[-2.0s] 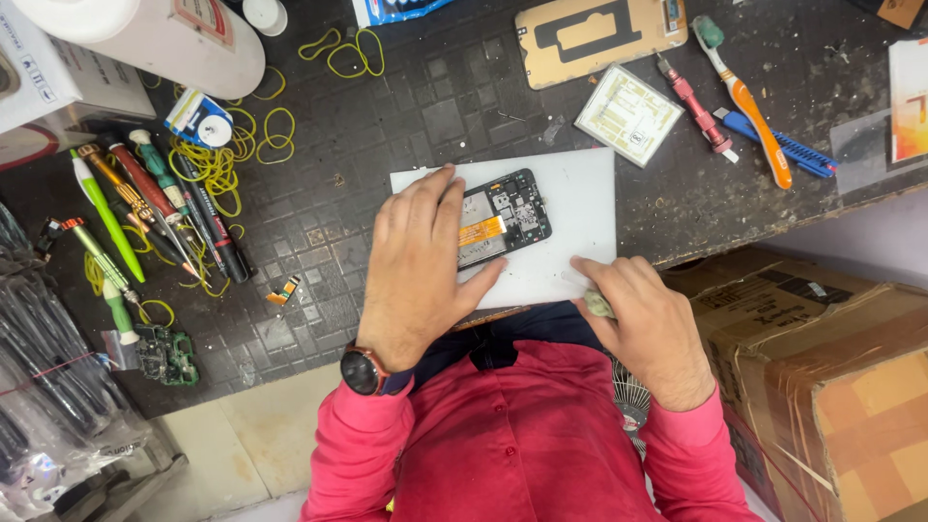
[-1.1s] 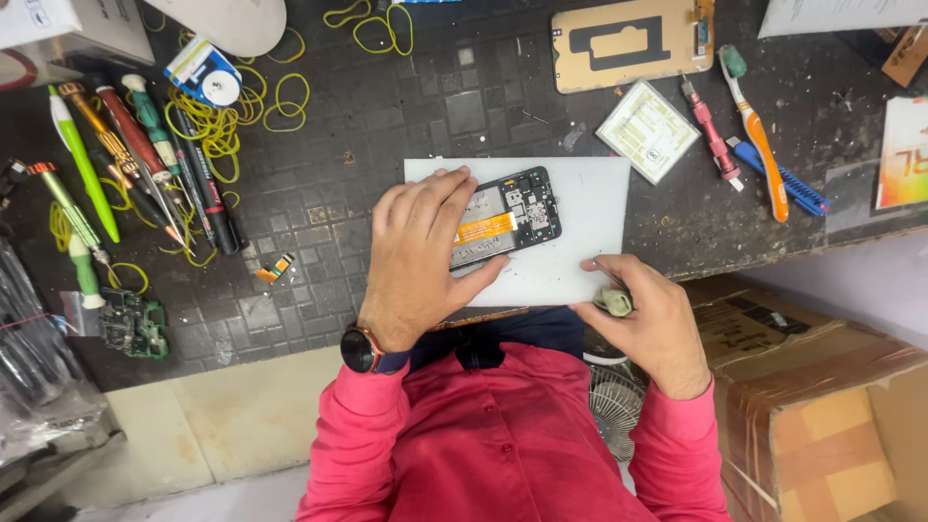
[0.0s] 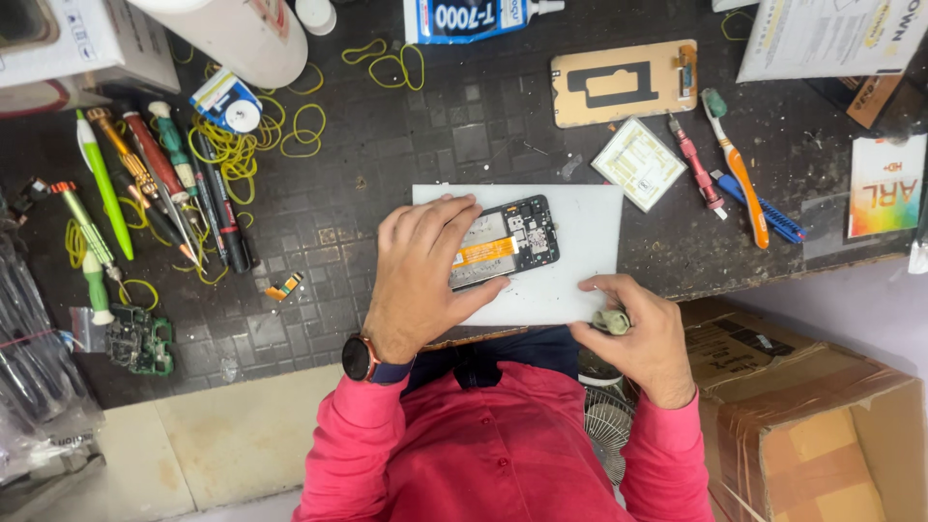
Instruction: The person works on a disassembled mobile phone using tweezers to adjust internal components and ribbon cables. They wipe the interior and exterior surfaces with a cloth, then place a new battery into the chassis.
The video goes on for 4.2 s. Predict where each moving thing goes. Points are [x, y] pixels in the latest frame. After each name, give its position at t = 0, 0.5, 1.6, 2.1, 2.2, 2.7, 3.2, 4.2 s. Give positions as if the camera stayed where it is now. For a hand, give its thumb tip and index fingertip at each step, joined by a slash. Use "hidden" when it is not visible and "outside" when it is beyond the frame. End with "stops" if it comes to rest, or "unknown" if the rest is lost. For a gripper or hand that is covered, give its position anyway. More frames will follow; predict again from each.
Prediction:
white phone battery: [638, 164] [638, 164] [638, 164] [639, 164] [645, 166] [664, 178] [707, 199] [704, 186]
green cleaning cloth: [613, 320] [613, 323] [732, 168] [765, 175] stops
thin metal tweezers: hidden hidden [759, 135] [673, 140] [681, 138] [719, 151] [777, 185] [739, 168]
left hand: [503, 280]/[475, 207] [502, 283]/[477, 208] [492, 268]/[492, 238] [487, 261]/[486, 241] [485, 260]/[485, 242] [487, 262]/[482, 251] stops
right hand: [576, 319]/[590, 285] [575, 321]/[589, 284] [719, 181]/[748, 158] [631, 190]/[682, 156] [632, 191]/[686, 159] [668, 179]/[698, 187] [711, 201]/[742, 204] [704, 183]/[726, 185]

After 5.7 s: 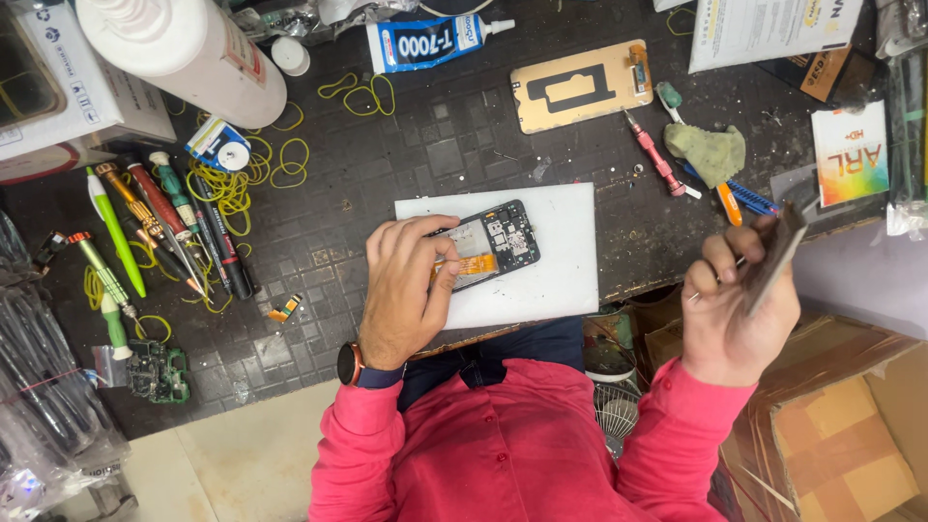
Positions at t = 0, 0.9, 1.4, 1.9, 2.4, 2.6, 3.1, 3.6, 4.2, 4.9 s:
opened black phone chassis with orange ribbon cable: [480, 246] [480, 251] [476, 248] [477, 249] [475, 249] [471, 251] [443, 243] [435, 245] [452, 256] [454, 260]
white phone battery: [776, 258] [659, 318] [644, 300] [644, 278] [668, 241] [539, 251] [479, 252] [464, 255] [453, 257] [450, 264]
thin metal tweezers: [737, 264] [641, 272] [642, 248] [709, 241] [740, 210] [601, 225] [534, 221] [519, 220] [509, 224] [505, 226]
white foam pad: [522, 283] [522, 283] [522, 283] [522, 283] [522, 283] [522, 283] [522, 283] [522, 283] [522, 283] [465, 305]
left hand: [456, 266]/[453, 255] [470, 276]/[453, 262] [460, 272]/[443, 270] [454, 273]/[439, 271] [441, 278]/[434, 276] [433, 281]/[429, 280] [409, 279]/[405, 283] [399, 266]/[395, 280] [391, 270]/[393, 280] [399, 267]/[398, 278]
right hand: [789, 249]/[768, 240] [684, 334]/[624, 284] [650, 298]/[633, 266] [674, 272]/[668, 273] [699, 247]/[688, 238] [572, 264]/[571, 249] [507, 248]/[513, 247] [497, 254]/[498, 246] [474, 275]/[489, 246] [476, 276]/[495, 266]

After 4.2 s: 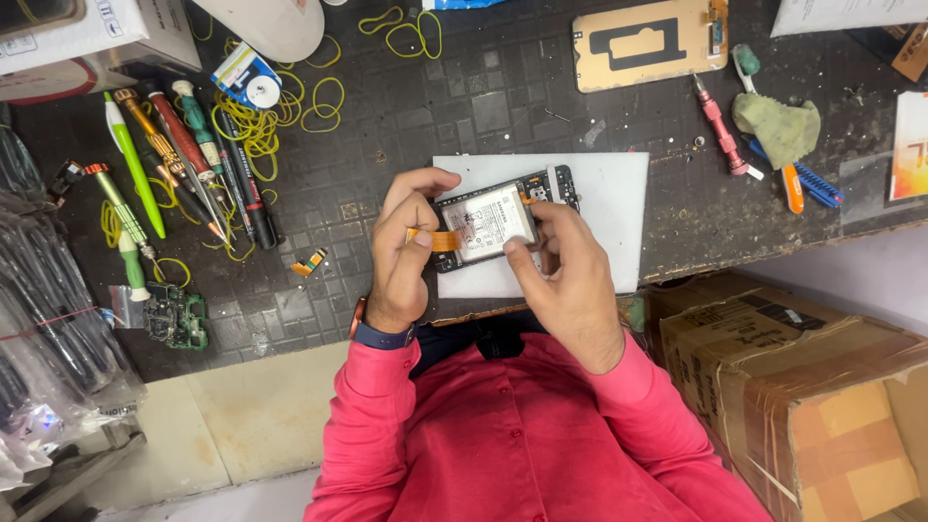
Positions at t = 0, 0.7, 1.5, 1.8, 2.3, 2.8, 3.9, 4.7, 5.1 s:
thin metal tweezers: [554, 190] [551, 192] [545, 183] [575, 184] [524, 204] [527, 204] [509, 200] [522, 198] [579, 203]
left hand: [427, 231]/[425, 242] [435, 229]/[431, 240] [431, 239]/[426, 243] [430, 238]/[425, 243] [432, 240]/[428, 242] [451, 230]/[441, 232] [482, 263]/[488, 189] [460, 267]/[477, 190] [470, 257]/[483, 181]
right hand: [511, 243]/[529, 213] [513, 244]/[535, 235] [522, 238]/[540, 240] [517, 239]/[547, 235] [500, 248]/[509, 225] [498, 246]/[504, 231] [508, 251]/[522, 235] [514, 248]/[530, 239] [539, 254]/[551, 223]

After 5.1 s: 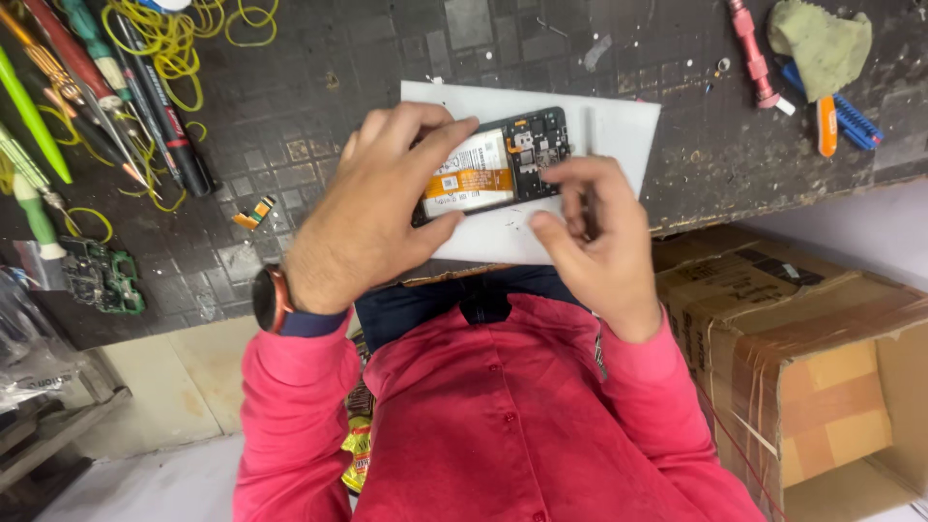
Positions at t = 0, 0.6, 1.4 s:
thin metal tweezers: [589, 152] [656, 187] [772, 225]
left hand: [453, 216]/[471, 120] [494, 203]/[473, 136] [493, 205]/[475, 142]
right hand: [536, 213]/[553, 177] [639, 217]/[654, 194] [769, 228]/[761, 222]

